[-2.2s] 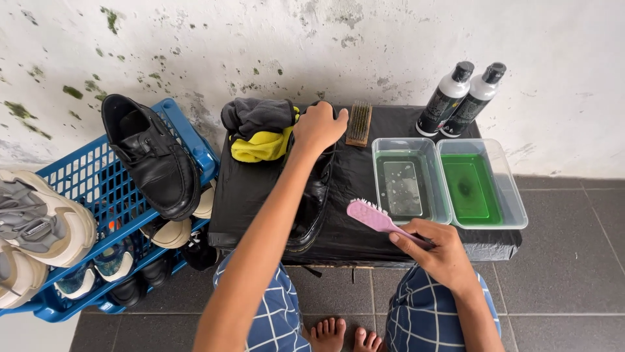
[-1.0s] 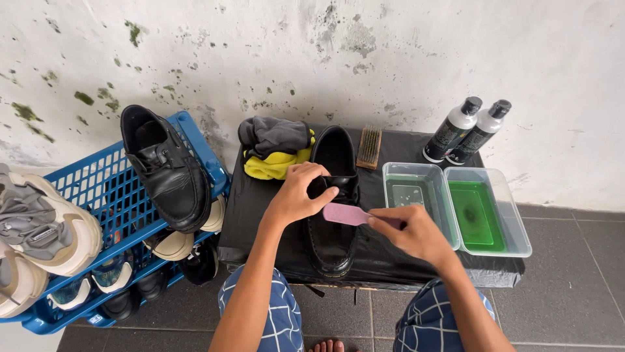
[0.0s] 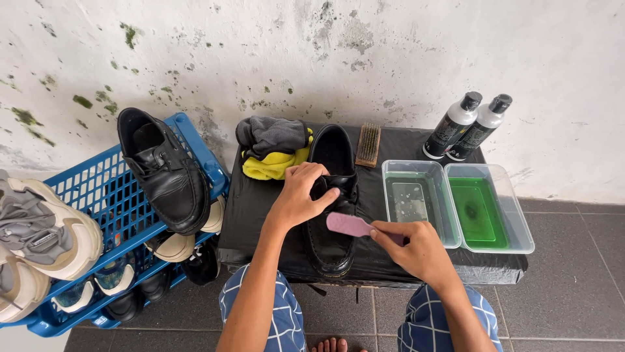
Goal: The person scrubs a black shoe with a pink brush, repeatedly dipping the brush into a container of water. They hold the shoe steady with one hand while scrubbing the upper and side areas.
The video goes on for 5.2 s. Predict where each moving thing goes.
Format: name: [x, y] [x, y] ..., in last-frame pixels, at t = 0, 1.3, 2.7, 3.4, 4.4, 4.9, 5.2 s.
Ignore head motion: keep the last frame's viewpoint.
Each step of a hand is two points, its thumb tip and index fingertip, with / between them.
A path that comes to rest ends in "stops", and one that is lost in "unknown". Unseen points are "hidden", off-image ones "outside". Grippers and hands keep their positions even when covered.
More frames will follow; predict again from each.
pink scrub brush: [363, 229] [362, 219] [360, 233] [364, 223] [379, 241] [370, 233] [371, 233]
left hand: [336, 191]/[326, 183] [336, 188]/[330, 181] [332, 192]/[342, 176] [335, 193]/[337, 176] stops
right hand: [377, 230]/[371, 222] [375, 228]/[374, 220] [374, 245]/[362, 226] [372, 242]/[370, 222] [384, 262]/[381, 240] [379, 256]/[378, 225] [378, 254]/[380, 226]

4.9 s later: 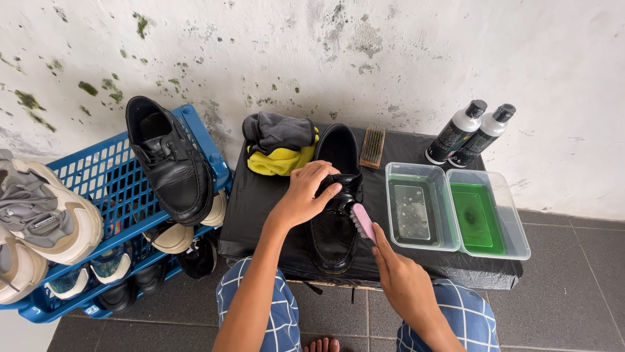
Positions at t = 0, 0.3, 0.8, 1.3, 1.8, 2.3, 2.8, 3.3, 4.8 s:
pink scrub brush: [370, 233] [371, 233] [361, 231] [365, 226] [363, 231] [372, 230] [348, 232] [334, 227] [366, 231]
left hand: [339, 187]/[337, 177] [338, 187]/[336, 178] [338, 187]/[336, 177] [337, 188]/[336, 177] [339, 187]/[339, 175] [338, 187]/[339, 176] [338, 185]/[339, 174] [333, 176]/[341, 174] [346, 186]/[339, 174]
right hand: [378, 255]/[378, 225] [378, 253]/[380, 226] [368, 255]/[370, 223] [370, 246]/[372, 216] [372, 252]/[364, 226] [378, 253]/[374, 229] [358, 254]/[350, 231] [346, 245]/[334, 227] [369, 255]/[368, 230]

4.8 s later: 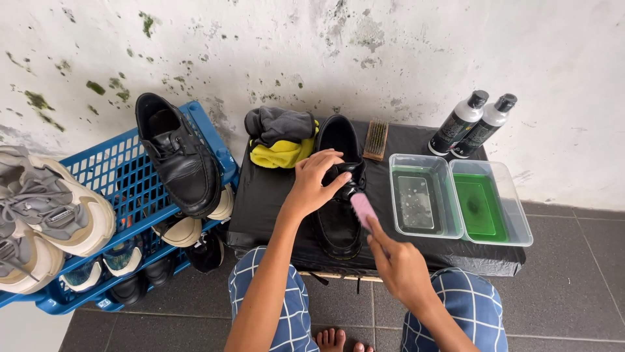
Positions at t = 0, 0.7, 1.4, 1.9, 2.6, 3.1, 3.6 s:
pink scrub brush: [370, 221] [355, 230] [362, 238] [364, 256] [415, 233] [415, 231] [385, 240]
black leather shoe: [339, 189] [337, 188] [338, 188] [340, 188] [340, 189] [337, 194] [334, 204]
left hand: [349, 177]/[343, 166] [348, 177]/[342, 166] [346, 177]/[340, 167] [352, 183]/[340, 165] [368, 193]/[331, 161] [353, 186]/[314, 169] [338, 194]/[305, 175]
right hand: [374, 244]/[372, 219] [363, 252]/[354, 231] [372, 261]/[360, 244] [374, 275]/[360, 253] [416, 258]/[417, 230] [416, 257]/[415, 230] [389, 267]/[383, 242]

